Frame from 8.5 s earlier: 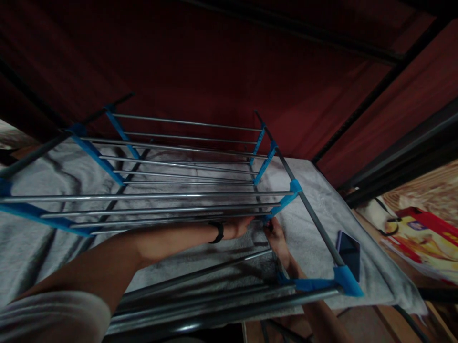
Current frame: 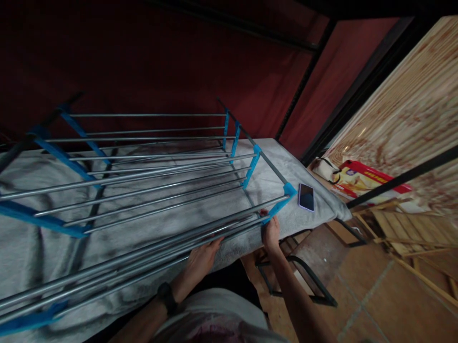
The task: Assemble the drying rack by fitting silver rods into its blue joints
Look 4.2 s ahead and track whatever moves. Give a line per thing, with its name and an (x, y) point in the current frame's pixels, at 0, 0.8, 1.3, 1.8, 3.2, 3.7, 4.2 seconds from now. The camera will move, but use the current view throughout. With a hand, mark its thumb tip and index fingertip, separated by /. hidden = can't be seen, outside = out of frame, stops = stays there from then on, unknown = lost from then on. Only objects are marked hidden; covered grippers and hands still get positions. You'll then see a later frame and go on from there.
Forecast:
silver drying rack with blue joints: (165, 191) (164, 190) (163, 191) (165, 194) (180, 188) (181, 192) (177, 196)
left hand: (214, 247)/(223, 237) (214, 247)/(223, 238) (211, 249)/(222, 239) (190, 262)/(197, 248) (178, 268)/(176, 266) (170, 274)/(175, 261) (147, 294)/(170, 269)

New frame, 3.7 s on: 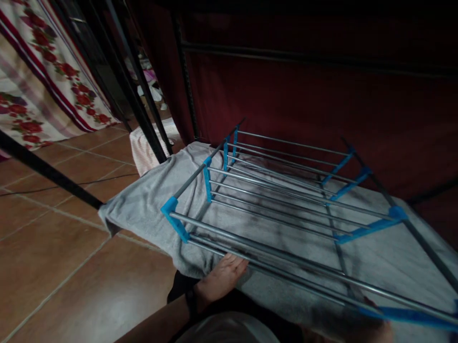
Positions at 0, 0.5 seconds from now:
left hand: (243, 273)/(249, 265) (226, 275)/(247, 269)

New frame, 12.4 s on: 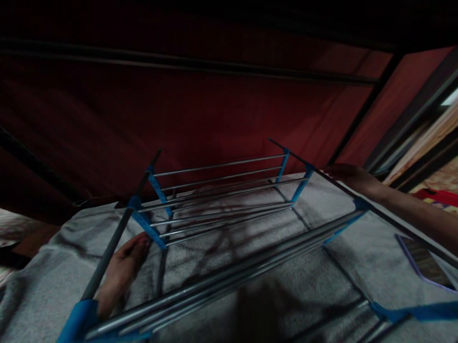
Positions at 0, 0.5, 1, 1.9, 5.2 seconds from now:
silver drying rack with blue joints: (240, 248) (243, 251) (245, 255) (251, 242) (247, 243)
silver metal rod: (222, 202) (229, 199) (228, 200) (214, 200) (207, 211)

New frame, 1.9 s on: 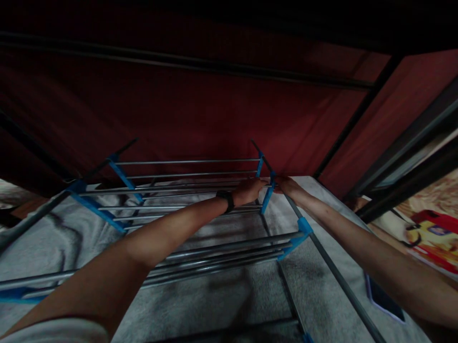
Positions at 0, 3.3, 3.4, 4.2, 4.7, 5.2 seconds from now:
silver metal rod: (182, 193) (178, 203) stops
left hand: (261, 190)/(267, 189) (265, 198)/(263, 202) stops
right hand: (273, 179)/(268, 182) (267, 201)/(267, 200) stops

